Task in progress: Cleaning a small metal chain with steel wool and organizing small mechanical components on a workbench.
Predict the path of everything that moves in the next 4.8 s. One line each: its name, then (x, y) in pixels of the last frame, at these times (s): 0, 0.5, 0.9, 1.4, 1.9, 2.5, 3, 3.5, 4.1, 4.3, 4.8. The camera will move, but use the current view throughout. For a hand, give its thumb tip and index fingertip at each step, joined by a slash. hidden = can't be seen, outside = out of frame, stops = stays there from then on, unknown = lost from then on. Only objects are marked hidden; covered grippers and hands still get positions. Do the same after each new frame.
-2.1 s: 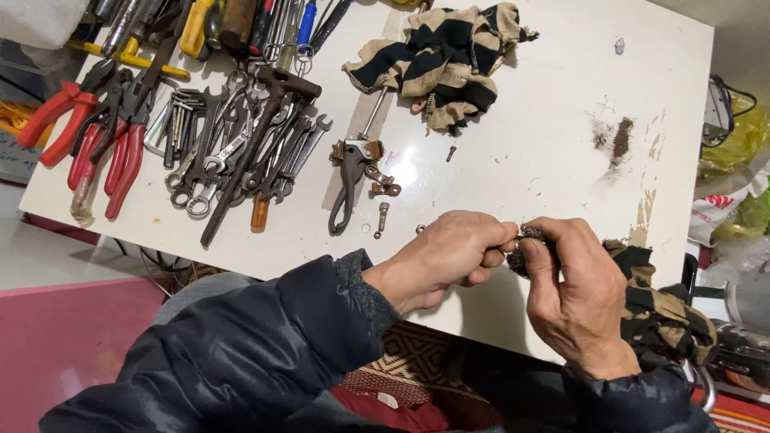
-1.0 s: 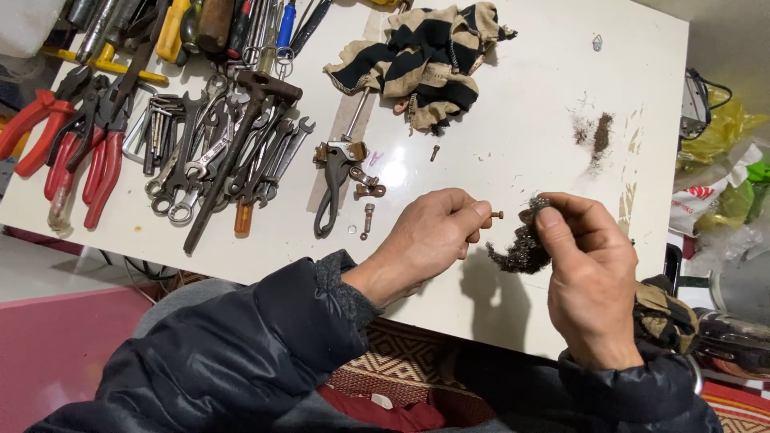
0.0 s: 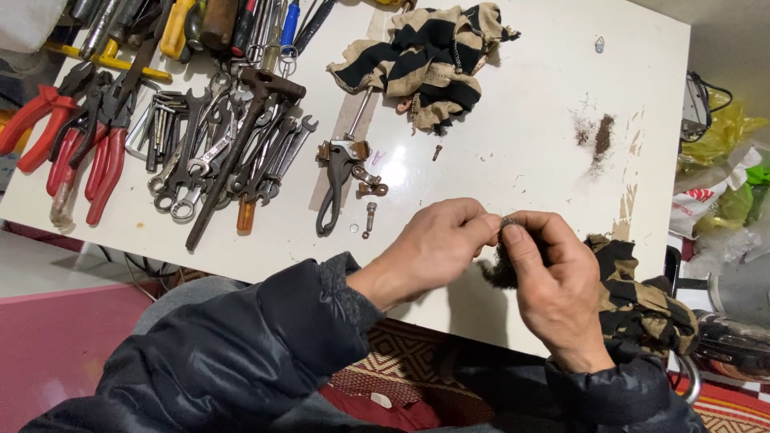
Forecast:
steel wool pad: (505, 255) (511, 248) (505, 252) (512, 258) (510, 248) (521, 242) (512, 249) (516, 262) (508, 244) (506, 246) (508, 266)
left hand: (492, 216)/(482, 245) (492, 221)/(490, 218) (498, 227)/(499, 231) (505, 227)/(503, 234) (506, 218)/(487, 248) (496, 212)/(500, 226) (499, 217)/(502, 228) (495, 229)/(489, 237) (496, 220)/(499, 232) (501, 225)/(497, 249) (507, 223)/(499, 238)
right hand: (509, 231)/(498, 230) (532, 214)/(520, 204) (514, 231)/(504, 219) (529, 221)/(516, 227) (522, 235)/(520, 231) (547, 215)/(538, 196) (522, 233)/(525, 216) (511, 246)/(513, 237) (516, 242)/(517, 219) (511, 253)/(516, 228) (525, 244)/(525, 227)

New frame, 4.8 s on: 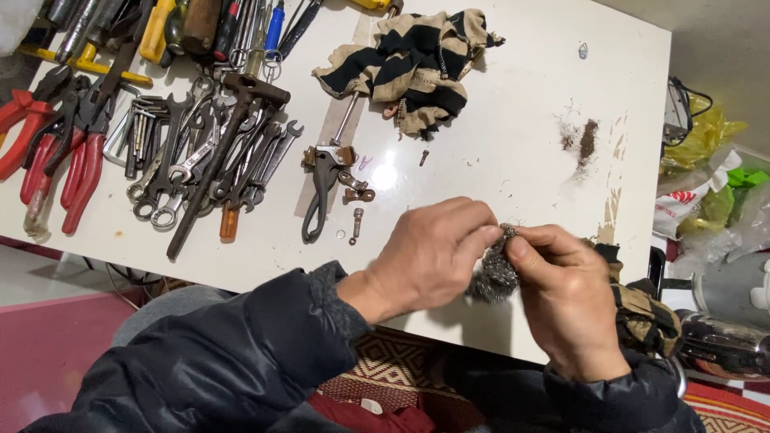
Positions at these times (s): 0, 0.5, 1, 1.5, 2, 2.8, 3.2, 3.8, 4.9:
steel wool pad: (494, 271) (502, 292) (530, 246) (498, 249) (507, 251) (518, 252) (505, 251) (521, 245) (514, 257)
small rusty screw: hidden hidden (485, 217) (491, 222) (497, 228) (498, 231) (498, 226) (497, 217) hidden
left hand: (492, 228)/(485, 242) (482, 242)/(484, 255) (479, 219)/(483, 227) (487, 228)/(492, 233) (488, 222)/(492, 237) (488, 230)/(495, 233) (494, 227)/(499, 230) (489, 213)/(491, 231) (498, 222)/(504, 230)
right hand: (511, 249)/(512, 231) (513, 248)/(509, 251) (544, 228)/(555, 209) (508, 237)/(505, 224) (526, 242)/(518, 220) (529, 225)/(533, 211) (516, 228)/(518, 218) (520, 230)/(528, 206) (510, 221)/(513, 212)

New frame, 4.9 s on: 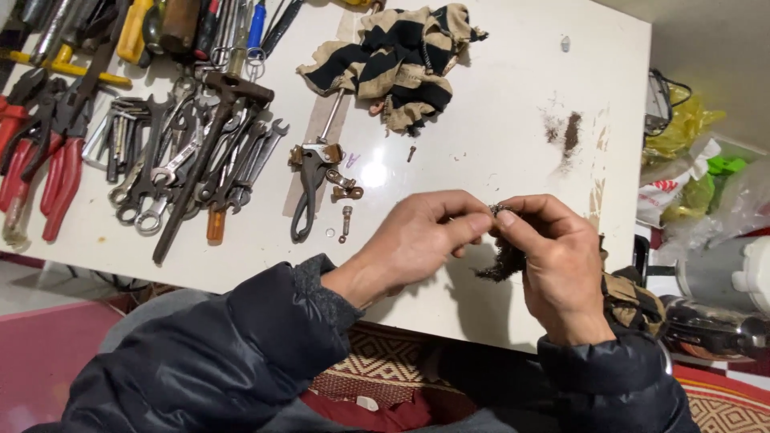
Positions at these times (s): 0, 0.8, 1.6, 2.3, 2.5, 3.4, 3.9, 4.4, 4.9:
steel wool pad: (504, 250) (513, 240) (520, 235) (512, 224) (528, 226) (515, 253) (516, 254) (520, 267) (521, 267)
small rusty screw: hidden (472, 190) (477, 204) (480, 203) (478, 200) (478, 205) (492, 213) (487, 230) (486, 233)
left hand: (487, 216)/(493, 224) (464, 191)/(467, 199) (467, 205)/(473, 220) (473, 208)/(479, 213) (471, 205)/(474, 205) (484, 213)/(491, 196) (495, 225)/(502, 201) (489, 241)/(503, 221) (488, 245)/(500, 227)
right hand: (499, 215)/(502, 206) (522, 202)/(525, 194) (546, 204)/(559, 184) (506, 230)/(526, 179) (522, 231)/(530, 181) (515, 217)/(510, 204) (509, 223)/(512, 205) (502, 238)/(503, 226) (503, 240)/(500, 232)

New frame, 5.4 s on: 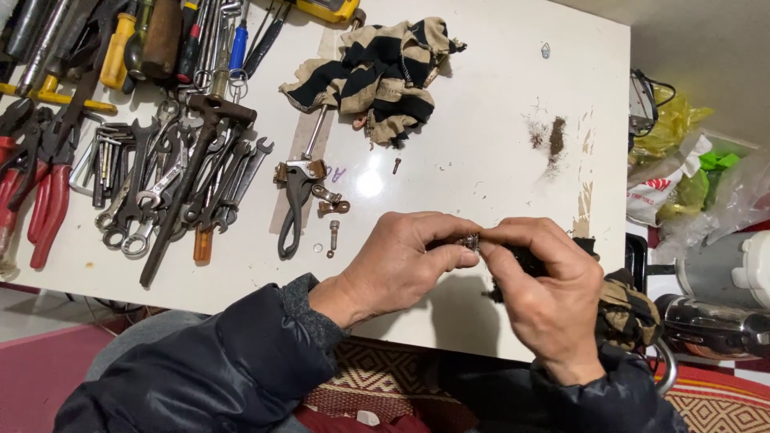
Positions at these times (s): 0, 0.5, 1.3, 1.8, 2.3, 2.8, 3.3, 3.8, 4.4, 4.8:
steel wool pad: (510, 265) (510, 261) (503, 265) (501, 263) (502, 264) (512, 270) (513, 267) (516, 263) (501, 267) (494, 277)
left hand: (473, 254)/(487, 239) (476, 251)/(487, 232) (475, 256)/(483, 233) (475, 244)/(486, 210) (476, 248)/(487, 224) (469, 257)/(482, 245) (473, 253)/(486, 235) stops
right hand: (489, 243)/(484, 236) (492, 237)/(488, 227) (490, 240)/(491, 232) (503, 236)/(503, 216) (495, 237)/(493, 226) (483, 242)/(475, 234) (484, 239)/(477, 235) (486, 239)/(480, 231) (496, 237)/(497, 226) (486, 245)/(483, 238)

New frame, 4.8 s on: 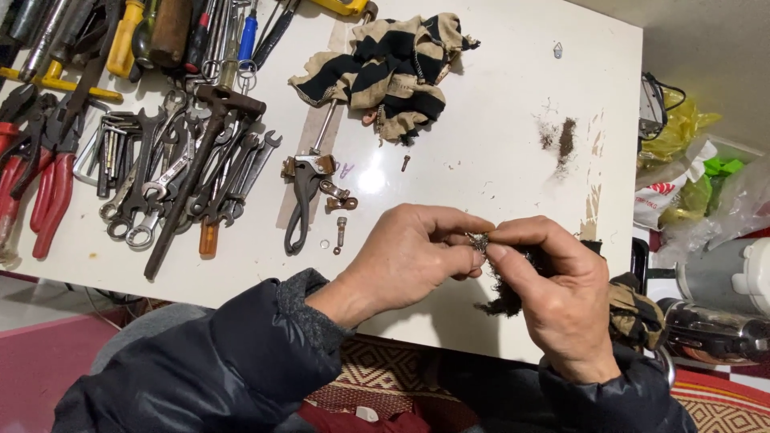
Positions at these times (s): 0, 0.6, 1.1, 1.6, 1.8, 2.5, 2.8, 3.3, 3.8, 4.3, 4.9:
steel wool pad: (505, 278) (525, 264) (511, 269) (511, 273) (528, 264) (515, 271) (527, 258) (526, 266) (534, 260) (530, 259) (518, 265)
small rusty screw: (479, 242) (485, 238) (481, 238) (483, 237) (482, 232) (484, 232) (488, 231) (491, 234) (488, 236) (484, 231) (486, 227)
left hand: (481, 257)/(497, 234) (487, 254)/(496, 232) (479, 251)/(500, 230) (486, 253)/(497, 231) (484, 250)/(495, 229) (483, 247)/(494, 228) (487, 249)/(499, 225) (492, 251)/(504, 227) (485, 254)/(498, 234) (483, 245)/(494, 225) (483, 241)/(494, 221)
right hand: (498, 245)/(495, 239) (502, 240)/(497, 236) (499, 244)/(500, 237) (500, 243)/(501, 235) (502, 234)/(501, 228) (511, 240)/(514, 227) (510, 232)/(508, 223) (513, 237)/(514, 230) (508, 242)/(500, 239) (504, 237)/(501, 234) (516, 228)/(517, 223)

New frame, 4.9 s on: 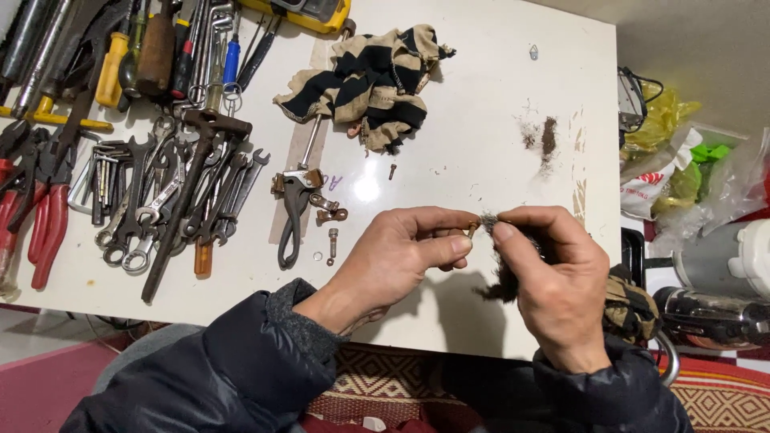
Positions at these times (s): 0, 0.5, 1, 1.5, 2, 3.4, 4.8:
small rusty screw: (472, 230) (470, 239) (465, 248) (469, 237) (467, 236) (467, 240) (474, 229)
left hand: (470, 244)/(479, 224) (469, 247)/(480, 226) (463, 256)/(478, 240) (467, 250)/(480, 234) (466, 251)/(480, 233) (468, 251)/(482, 236) (472, 243)/(484, 216)
right hand: (500, 229)/(502, 224) (487, 245)/(486, 242) (480, 250)/(478, 241) (484, 240)/(483, 236) (486, 236)/(480, 235) (482, 244)/(483, 239) (508, 231)/(507, 218)

